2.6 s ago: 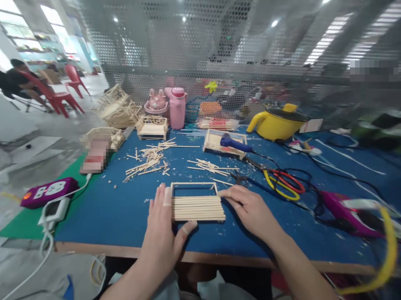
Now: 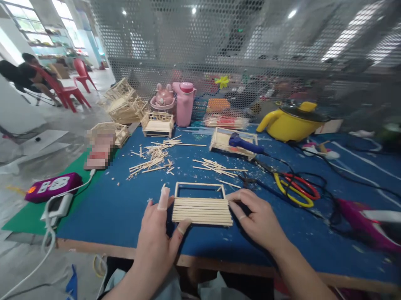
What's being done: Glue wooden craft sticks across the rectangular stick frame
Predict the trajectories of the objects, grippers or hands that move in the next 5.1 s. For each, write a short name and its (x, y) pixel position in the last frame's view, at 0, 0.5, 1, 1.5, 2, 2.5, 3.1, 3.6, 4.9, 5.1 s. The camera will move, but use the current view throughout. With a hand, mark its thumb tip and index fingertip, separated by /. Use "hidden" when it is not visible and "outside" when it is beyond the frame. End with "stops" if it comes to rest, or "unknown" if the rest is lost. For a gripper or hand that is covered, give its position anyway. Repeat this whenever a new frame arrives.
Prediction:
thin wooden craft stick: (210, 199) (217, 201) (210, 200) (221, 215) (231, 227) (218, 221) (227, 212) hidden (199, 198) (198, 198)
left hand: (181, 219)/(164, 188) (185, 225)/(182, 202) (184, 222)/(182, 201) (176, 225)/(186, 211) (183, 242)/(188, 222) (177, 227)/(176, 210) (172, 221)/(179, 211) (170, 213)/(162, 188) (183, 217)/(174, 195) (183, 216)/(173, 195)
right hand: (231, 202)/(225, 204) (251, 214)/(250, 179) (236, 200)/(230, 201) (259, 214)/(258, 209) (292, 228)/(273, 222) (284, 223)/(268, 221) (266, 202)/(262, 204) unknown

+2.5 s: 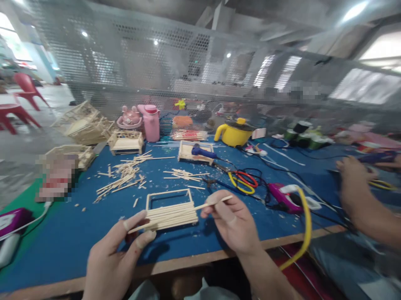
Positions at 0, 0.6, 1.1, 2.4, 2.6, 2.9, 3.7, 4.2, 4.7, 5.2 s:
rectangular stick frame with partial slats: (171, 210) (171, 210) (171, 210) (170, 209) (170, 209) (170, 210) (176, 207) (173, 209) (171, 210) (190, 214)
thin wooden craft stick: (182, 213) (189, 206) hidden (172, 203) (171, 203) (170, 203) (185, 201) (182, 202) (181, 202) (167, 217)
left hand: (150, 230)/(150, 216) (145, 224)/(151, 215) (145, 221)/(137, 199) (159, 223)/(149, 205) (159, 222)/(148, 205) (167, 224)/(153, 200) (177, 222)/(175, 203) (168, 219)/(144, 192) (157, 223)/(132, 198) (186, 215)/(189, 208)
right hand: (218, 201)/(212, 203) (214, 191)/(213, 194) unknown

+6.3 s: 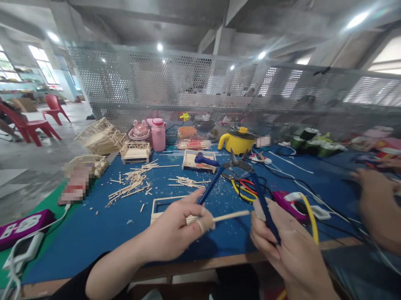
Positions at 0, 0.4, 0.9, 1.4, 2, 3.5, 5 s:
thin wooden craft stick: (204, 221) (211, 234) (192, 191) (193, 195) (192, 202) (172, 228) (173, 208)
blue-handled cutting pliers: (238, 180) (237, 196) (217, 207) (214, 212) (216, 216) (218, 197) (218, 197)
left hand: (208, 216)/(204, 235) (213, 230)/(200, 246) (194, 189)/(191, 208) (195, 194)/(194, 213) (198, 201)/(193, 219) (177, 237)/(193, 217) (162, 226)/(154, 202)
right hand: (267, 198)/(261, 221) (223, 223)/(206, 190) (228, 231)/(209, 191) (226, 231)/(204, 199) (226, 233)/(207, 202) (197, 228)/(193, 233) (190, 204)/(185, 207)

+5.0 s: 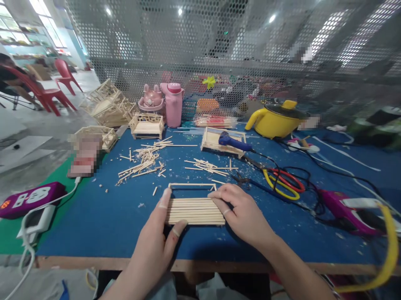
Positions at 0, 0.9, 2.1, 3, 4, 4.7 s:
thin wooden craft stick: (193, 199) (192, 198) (196, 198) hidden (204, 198) hidden
blue hot glue gun: (232, 142) (232, 142) (232, 142) (232, 142) (235, 144) (303, 130)
left hand: (179, 218)/(170, 190) (178, 217)/(151, 188) (180, 217)/(174, 197) (209, 215)/(208, 199) (198, 197)/(208, 201) (220, 145)/(217, 138)
right hand: (215, 197)/(207, 199) (222, 207)/(214, 195) (214, 217)/(214, 199) (250, 202)/(263, 174) (235, 150)/(236, 143) (294, 145)/(287, 130)

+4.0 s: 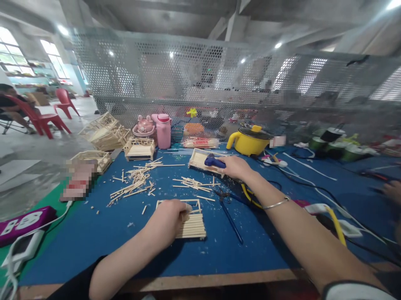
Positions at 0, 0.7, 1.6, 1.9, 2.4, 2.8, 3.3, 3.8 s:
thin wooden craft stick: (187, 212) hidden (145, 240) (150, 241) stops
blue hot glue gun: (215, 163) (257, 151) (230, 199) (225, 200) (226, 199) (219, 187) (175, 196) (176, 195)
left hand: (182, 211)/(191, 215) (202, 164)/(200, 158) (159, 240)/(149, 225) (161, 240)/(148, 239) (161, 239)/(149, 240) (159, 241)/(149, 243) (155, 237)/(148, 242) (152, 238)/(147, 242)
right hand: (215, 168)/(217, 162) (252, 163)/(248, 151) (237, 205)/(231, 210) (232, 206)/(232, 213) (233, 207)/(231, 211) (221, 195)/(219, 199) (178, 199)/(185, 208) (178, 199)/(188, 209)

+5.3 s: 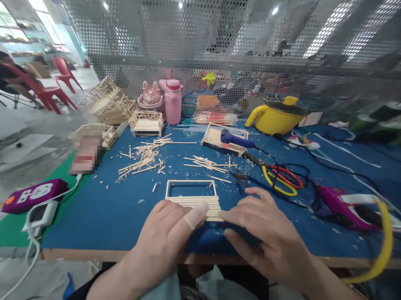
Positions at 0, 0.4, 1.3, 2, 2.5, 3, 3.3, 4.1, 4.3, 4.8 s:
thin wooden craft stick: (207, 217) (198, 194) (190, 195) stops
left hand: (193, 225)/(208, 205) (145, 201)/(147, 184) (207, 211)/(205, 192) (206, 210)/(205, 193) (205, 210)/(208, 194) (169, 216)/(159, 193) (175, 215)/(164, 194) (176, 214)/(165, 196) (176, 213)/(165, 194) (165, 214)/(138, 185)
right hand: (225, 225)/(218, 223) (225, 195)/(223, 198) (225, 193)/(218, 189) (216, 214)/(216, 196) (215, 213)/(222, 196) (216, 213)/(220, 194) (215, 213)/(218, 192) (213, 215)/(226, 190) (200, 224)/(206, 190) (191, 229)/(192, 192)

